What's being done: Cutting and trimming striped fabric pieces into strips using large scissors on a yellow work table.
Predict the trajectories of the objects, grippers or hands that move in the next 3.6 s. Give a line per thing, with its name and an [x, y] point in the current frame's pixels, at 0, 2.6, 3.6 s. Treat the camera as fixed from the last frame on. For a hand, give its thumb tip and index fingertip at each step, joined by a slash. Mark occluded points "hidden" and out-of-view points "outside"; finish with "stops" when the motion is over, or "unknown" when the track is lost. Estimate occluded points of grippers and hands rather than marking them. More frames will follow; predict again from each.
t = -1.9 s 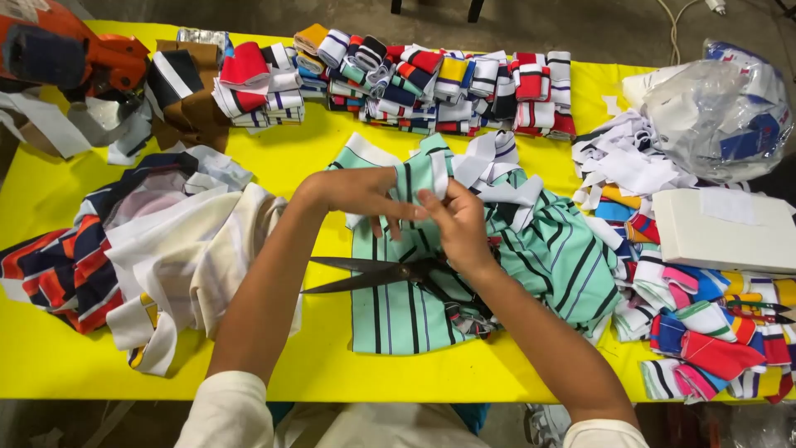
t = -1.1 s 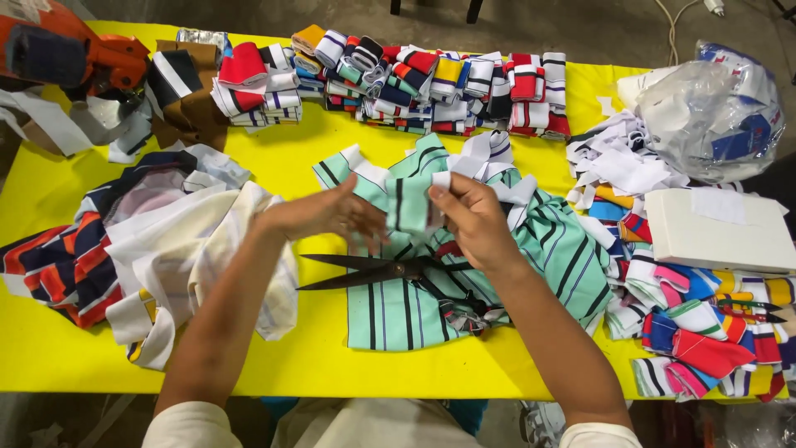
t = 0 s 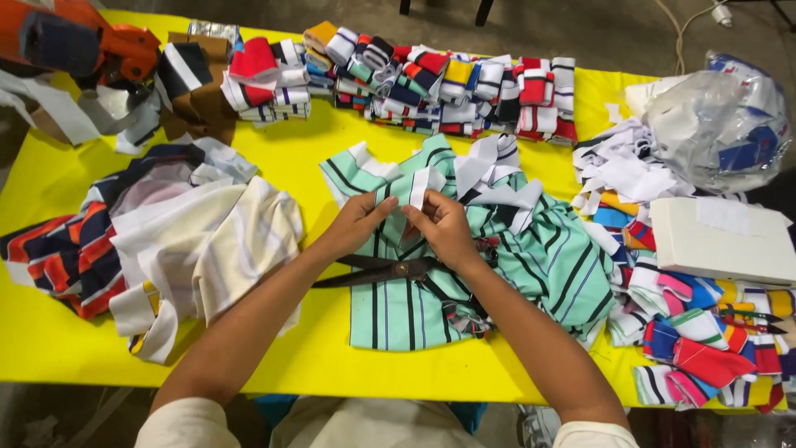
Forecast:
mint striped fabric strip with white edge: [405, 195] [407, 192] [434, 163]
left hand: [389, 200]/[386, 225] [171, 365]/[183, 359] [439, 136]/[447, 137]
right hand: [408, 206]/[408, 216] [415, 202]/[411, 210] [458, 151]/[446, 155]

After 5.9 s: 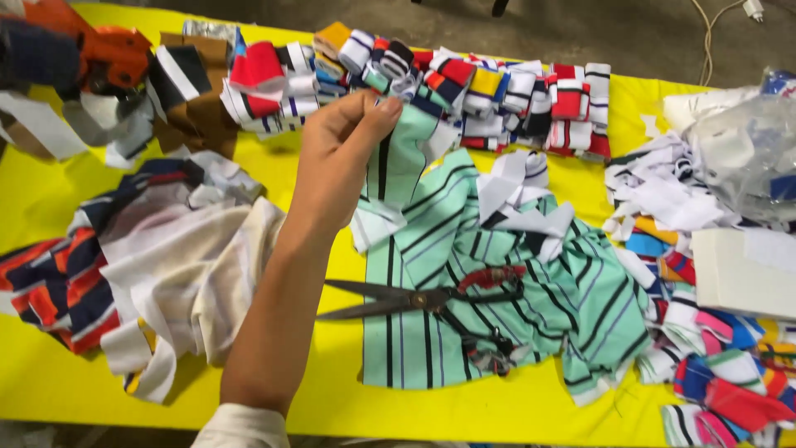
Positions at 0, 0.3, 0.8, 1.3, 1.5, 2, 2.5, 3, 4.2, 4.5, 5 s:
large black tailor's scissors: [418, 300] [418, 300] [418, 300] [418, 300] [418, 300] [418, 300] [418, 300] [413, 298] [463, 226] [460, 235] [453, 233]
mint striped fabric strip with white edge: [400, 156] [453, 165] [472, 203] [428, 180] [411, 186] [400, 151] [401, 151] [408, 153] [385, 154] [392, 155] [394, 155]
left hand: [394, 100]/[380, 144] [457, 168]/[414, 192] [465, 189]/[452, 200] [432, 150]/[426, 192] [427, 153]/[433, 169] [417, 132]/[411, 120] [406, 120]/[404, 100] [417, 122]/[408, 87] [389, 105]/[386, 88] [394, 105]/[401, 106] [404, 108]/[401, 95]
right hand: [605, 444]/[582, 428] [599, 276]/[569, 244] [488, 188]/[481, 202] [458, 185]/[454, 198] [445, 190]/[439, 199] [465, 261]/[470, 243] [488, 329]/[465, 293] [475, 334]/[464, 288] [473, 300]/[456, 274] [492, 309]/[447, 281] [465, 259]/[447, 277]

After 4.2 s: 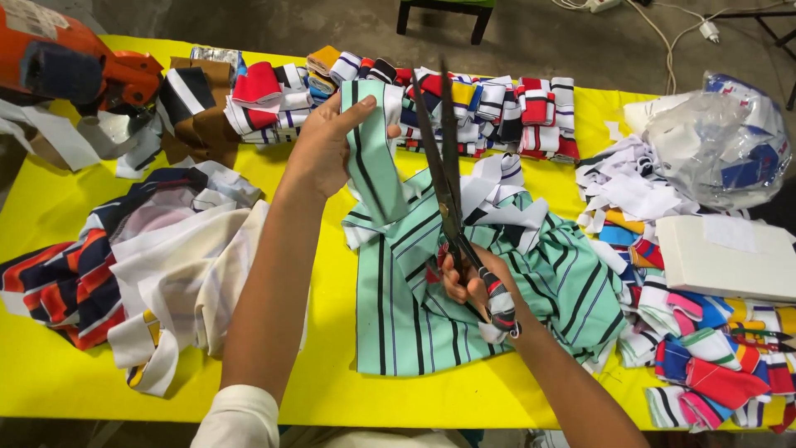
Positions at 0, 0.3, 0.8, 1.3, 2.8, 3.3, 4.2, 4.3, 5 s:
large black tailor's scissors: [449, 218] [446, 223] [442, 229] [433, 233] [424, 220] [405, 228] [415, 227] stops
mint striped fabric strip with white edge: [373, 149] [379, 149] [380, 148] [377, 134] [389, 121] [368, 115] [372, 102] [373, 103] [366, 97]
left hand: [375, 103]/[372, 91] [379, 103]/[386, 105] [388, 104]/[385, 95] [381, 101]/[371, 84] [381, 98]/[372, 114] [355, 91]/[359, 93] [384, 99]/[373, 107] [385, 101]/[374, 106] [379, 103]/[375, 104]
right hand: [461, 286]/[445, 266] [478, 289]/[437, 271] [455, 254]/[438, 271] [436, 289]/[428, 275] [422, 272]/[418, 253] [409, 299]/[400, 275] [423, 300]/[411, 275] [425, 303]/[411, 275] [412, 296]/[414, 281]

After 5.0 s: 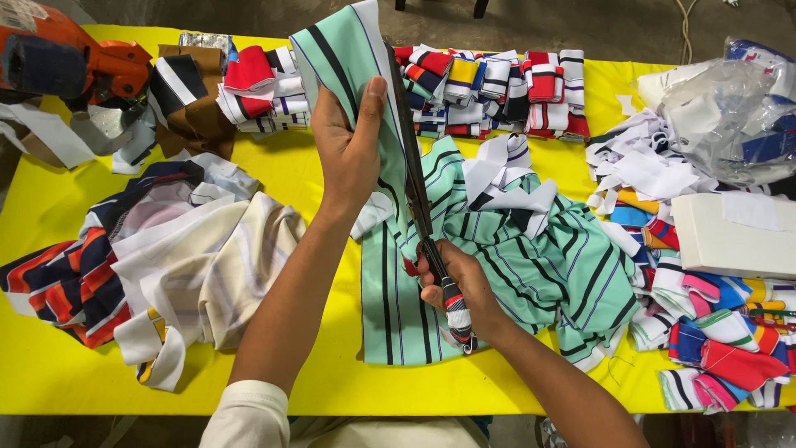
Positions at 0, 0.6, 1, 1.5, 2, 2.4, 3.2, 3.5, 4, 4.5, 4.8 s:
large black tailor's scissors: [419, 212] [418, 212] [417, 211] [419, 211] [426, 211] [433, 208] [431, 207] [431, 207] [431, 207] [439, 208] [439, 208]
mint striped fabric strip with white edge: [363, 81] [357, 78] [353, 76] [351, 77] [364, 79] [387, 93] [384, 92] [381, 92] [380, 89] [398, 102] [400, 99]
left hand: [376, 87]/[373, 88] [372, 89]/[369, 78] [368, 87]/[365, 75] [367, 87]/[364, 77] [380, 96]/[383, 91] [403, 104]/[397, 99] [400, 102]/[395, 97] [397, 101]/[396, 89] [396, 98]/[395, 87] [424, 114]/[416, 112] [415, 112]/[417, 110]
right hand: [419, 288]/[421, 272] [418, 284]/[422, 278] [417, 283]/[425, 279] [415, 278]/[432, 279] [421, 280]/[429, 278] [425, 277]/[435, 274] [422, 274]/[435, 279] [421, 271]/[434, 278] [423, 271]/[440, 282] [430, 277]/[438, 275] [427, 271]/[439, 275]

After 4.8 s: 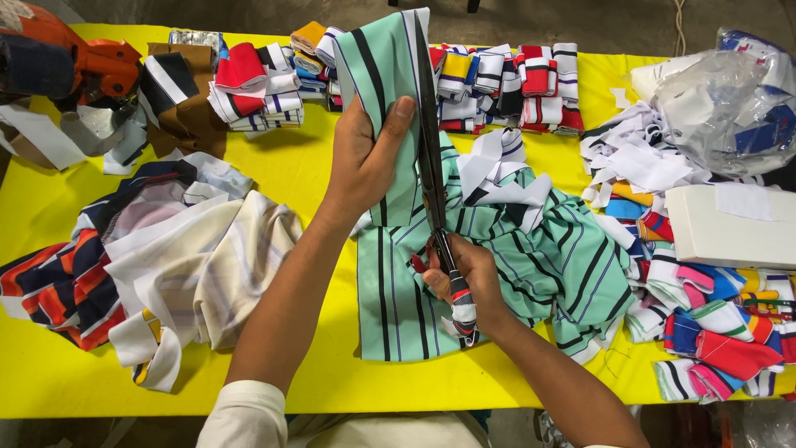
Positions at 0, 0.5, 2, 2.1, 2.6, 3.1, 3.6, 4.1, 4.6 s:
large black tailor's scissors: [434, 203] [434, 203] [456, 245] [450, 266] [415, 285] stops
mint striped fabric strip with white edge: [392, 93] [388, 93] [323, 104] [308, 103] [363, 126] [440, 175] [452, 175] [428, 146] [413, 147]
left hand: [408, 106]/[409, 105] [406, 104]/[408, 98] [313, 59]/[320, 42] [294, 53]/[298, 34] [358, 130]/[372, 106] [432, 129]/[437, 145] [430, 110]/[469, 138] [432, 139]/[424, 123] [402, 112]/[401, 93]
right hand: [422, 266]/[434, 270] [423, 264]/[439, 274] [467, 317]/[493, 297] [467, 328]/[493, 302] [456, 257]/[457, 190] [469, 123]/[462, 155] [455, 126]/[433, 148] [460, 143]/[444, 152] [433, 158]/[425, 168]

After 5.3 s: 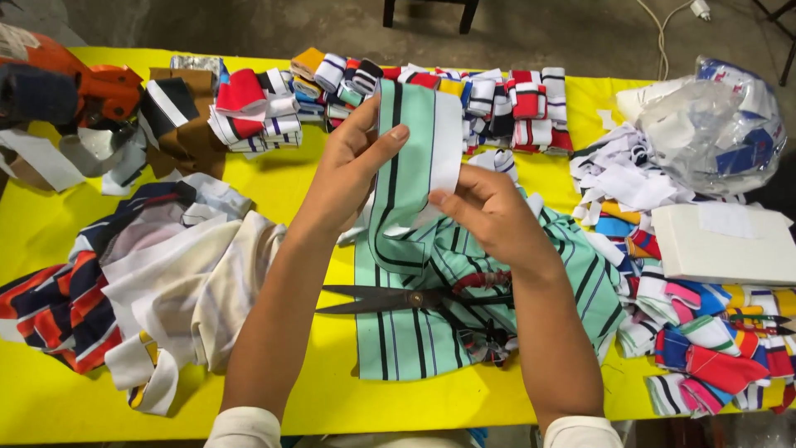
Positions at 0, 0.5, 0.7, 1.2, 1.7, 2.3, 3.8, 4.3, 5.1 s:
large black tailor's scissors: [415, 299] [415, 299] [415, 299] [415, 299] [415, 299] [415, 299] [415, 299] [415, 299] [443, 274]
mint striped fabric strip with white edge: [414, 162] [427, 170] [423, 188] [425, 201] [418, 200] [412, 206] [367, 150] [348, 134] [333, 138]
left hand: [398, 128]/[398, 95] [427, 154]/[422, 114] [432, 154]/[437, 141] [431, 155]/[454, 159] [405, 163]/[398, 197] [356, 110]/[377, 166] [367, 118]/[367, 105] [361, 122]/[326, 91] [328, 106]/[310, 92]
right hand: [428, 192]/[411, 173] [448, 184]/[433, 158] [448, 182]/[433, 163] [439, 193]/[422, 190] [444, 192]/[428, 194] [456, 233]/[437, 235] [454, 218]/[450, 210] [492, 313]/[460, 293] [501, 288]/[478, 269]

